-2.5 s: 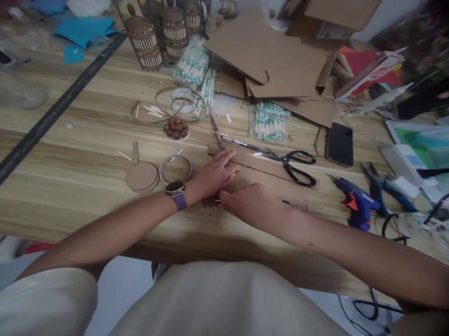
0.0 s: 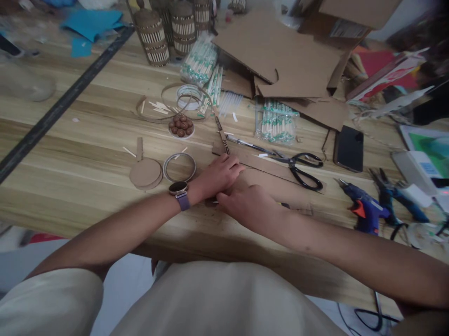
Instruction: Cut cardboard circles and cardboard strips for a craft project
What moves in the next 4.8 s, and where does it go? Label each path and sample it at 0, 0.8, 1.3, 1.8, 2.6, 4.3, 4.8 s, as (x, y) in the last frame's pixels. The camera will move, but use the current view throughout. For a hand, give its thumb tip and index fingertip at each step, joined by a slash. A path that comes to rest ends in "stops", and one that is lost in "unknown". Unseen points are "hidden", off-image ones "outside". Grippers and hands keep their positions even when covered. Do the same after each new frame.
yellow and black utility knife: (283, 205) (290, 208) (285, 206) (280, 205) (321, 212) (284, 257) (284, 257)
rectangular cardboard piece with printed logo: (255, 182) (254, 182) (253, 183) (255, 182) (253, 184) (250, 192) (258, 183)
right hand: (233, 200)/(229, 203) (243, 204)/(236, 208) (248, 202)/(248, 206) (232, 200)/(228, 203) (267, 203)/(256, 206) (272, 208)/(266, 197) (305, 185)/(294, 183)

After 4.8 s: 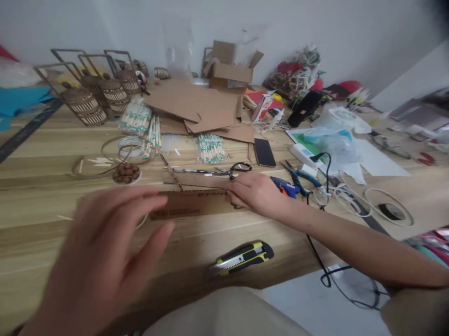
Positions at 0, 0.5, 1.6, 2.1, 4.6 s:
rectangular cardboard piece with printed logo: (200, 203) (204, 210) (206, 217) (212, 217) (206, 215)
left hand: (168, 222)/(168, 196) (176, 202)/(173, 209) (184, 213)/(177, 224) (179, 222)/(173, 230) (201, 235)/(193, 220)
right hand: (229, 192)/(226, 192) (220, 196)/(217, 196) (232, 204)/(220, 200) (248, 211)/(234, 208) (271, 318)/(257, 289)

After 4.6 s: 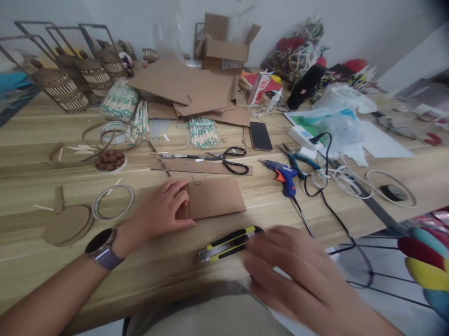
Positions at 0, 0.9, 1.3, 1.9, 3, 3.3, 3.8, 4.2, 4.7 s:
yellow and black utility knife: (229, 245) (267, 234) (264, 234) (260, 243) (288, 225) (276, 210) (272, 214) (264, 213) (258, 207)
left hand: (191, 221)/(182, 207) (186, 219)/(181, 202) (187, 219)/(181, 202) (188, 220)/(181, 204) (188, 219)/(182, 202) (188, 218)/(194, 196) (199, 227)/(199, 201) (210, 216)/(223, 203) (214, 218)/(223, 204)
right hand: (258, 302)/(243, 272) (278, 242)/(270, 249) (275, 241)/(263, 236) (260, 234)/(258, 250) (293, 221)/(287, 233) (280, 222)/(279, 209) (276, 222)/(266, 208) (266, 220)/(254, 202) (259, 213)/(248, 198)

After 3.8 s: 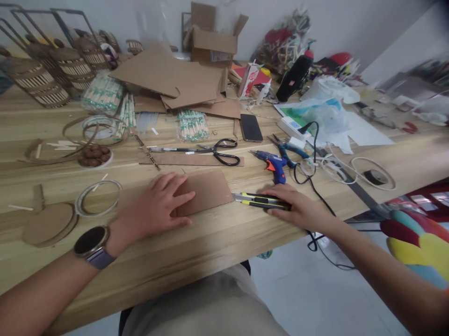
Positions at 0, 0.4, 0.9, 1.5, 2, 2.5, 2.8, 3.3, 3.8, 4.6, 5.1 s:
yellow and black utility knife: (262, 202) (256, 201) (249, 196) (251, 206) (250, 190) (252, 198) (252, 202) (249, 191) (246, 191) (246, 197) (244, 193)
rectangular cardboard piece with printed logo: (188, 196) (194, 192) (193, 192) (192, 194) (192, 191) (192, 193) (191, 194) (183, 209) stops
left hand: (191, 219)/(191, 194) (202, 208)/(215, 194) (207, 209)/(215, 196) (208, 208)/(217, 196) (208, 199)/(217, 189) (209, 199)/(218, 190) (209, 199)/(218, 190) (205, 203)/(213, 187) unknown
right hand: (267, 209)/(257, 196) (258, 208)/(246, 192) (251, 202)/(240, 188) (255, 210)/(244, 194) (252, 196)/(241, 183) (253, 201)/(242, 187) (254, 205)/(243, 191) (248, 194)/(239, 181) (248, 196)/(240, 183) (247, 200)/(239, 186) (246, 198)/(236, 185)

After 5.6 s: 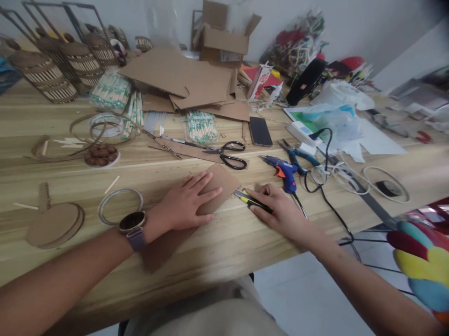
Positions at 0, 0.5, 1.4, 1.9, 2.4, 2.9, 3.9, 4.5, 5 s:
yellow and black utility knife: (254, 203) (270, 209) (281, 205) (243, 220) (230, 223) (221, 224) (271, 225) (278, 225) (270, 207)
rectangular cardboard piece with printed logo: (191, 215) (201, 209) (213, 251) (215, 251) (216, 252) (216, 253) (214, 251) (213, 251) (212, 248)
left hand: (211, 217)/(219, 190) (197, 223)/(190, 187) (173, 258)/(192, 238) (175, 257)/(193, 236) (176, 254)/(193, 236) (177, 254)/(194, 235) (170, 256)/(190, 234) (168, 256)/(189, 235) (176, 251)/(193, 231)
right hand: (252, 205)/(243, 191) (270, 214)/(261, 195) (271, 202)/(275, 209) (250, 230)/(227, 215) unknown

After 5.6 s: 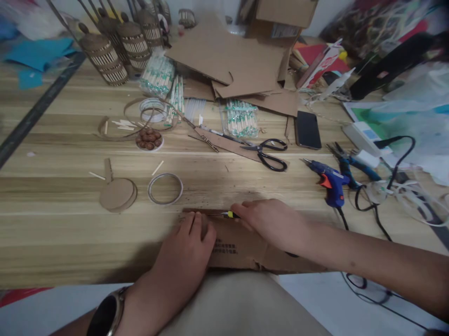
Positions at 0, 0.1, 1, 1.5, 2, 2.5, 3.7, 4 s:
yellow and black utility knife: (232, 215) (232, 215) (218, 213) (211, 212) (203, 212) (200, 216) stops
rectangular cardboard piece with printed logo: (244, 245) (243, 245) (243, 241) (246, 249) (245, 252) (245, 258) stops

